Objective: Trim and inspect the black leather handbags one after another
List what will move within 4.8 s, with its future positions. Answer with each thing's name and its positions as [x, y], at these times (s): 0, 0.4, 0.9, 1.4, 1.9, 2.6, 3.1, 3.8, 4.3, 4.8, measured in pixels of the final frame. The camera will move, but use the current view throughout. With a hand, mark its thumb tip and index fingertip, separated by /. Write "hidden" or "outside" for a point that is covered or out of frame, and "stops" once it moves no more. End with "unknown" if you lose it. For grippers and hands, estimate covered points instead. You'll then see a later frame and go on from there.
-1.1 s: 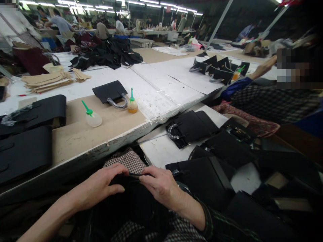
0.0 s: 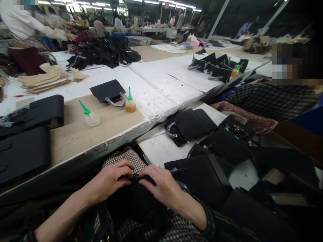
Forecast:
black leather handbag: [132, 205] [135, 204] [134, 202] [136, 202] [137, 207] [128, 208] [128, 211] [129, 215] [130, 220] [129, 230]
left hand: [130, 180]/[132, 182] [130, 184]/[130, 189] [129, 178]/[121, 183] [129, 177]/[121, 184] [132, 181]/[125, 185] [114, 185]/[104, 192] [115, 186]/[105, 191] [116, 190]/[111, 185] [116, 195]/[113, 187] [116, 206]/[111, 194]
right hand: [142, 181]/[140, 178] [144, 183]/[142, 174] [146, 180]/[142, 180] [146, 180]/[143, 180] [139, 189]/[144, 190] [132, 188]/[126, 191] [133, 190]/[126, 192] [135, 187]/[145, 187] [148, 205]/[136, 200] [139, 210]/[134, 211]

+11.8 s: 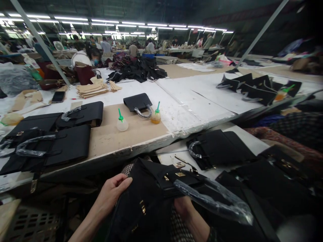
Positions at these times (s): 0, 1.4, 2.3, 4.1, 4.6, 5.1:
black leather handbag: [146, 202] [131, 206] [125, 217] outside outside [132, 239]
left hand: [132, 178]/[132, 184] [110, 208]/[122, 186] [101, 228]/[102, 225] unknown
right hand: [162, 179]/[159, 173] [172, 187]/[168, 191] [133, 184]/[128, 183] outside [140, 221]/[147, 212] [135, 205]/[133, 203]

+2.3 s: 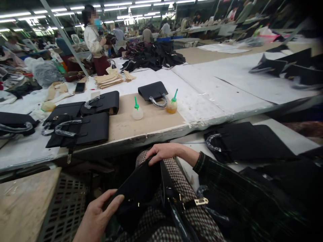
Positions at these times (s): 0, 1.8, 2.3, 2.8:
black leather handbag: [144, 192] [159, 230] [154, 212] [151, 209]
right hand: [151, 166]/[145, 165] [152, 225]/[151, 219] [158, 196]/[164, 191] [153, 183]/[151, 181]

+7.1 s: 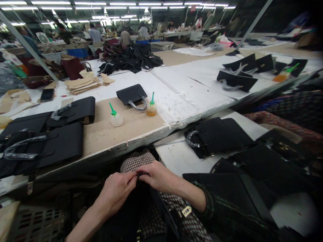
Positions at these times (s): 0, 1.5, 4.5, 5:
black leather handbag: [132, 208] [135, 217] hidden hidden
left hand: [136, 177]/[139, 183] [124, 200]/[126, 201] unknown
right hand: [141, 177]/[134, 176] [157, 176]/[149, 177] unknown

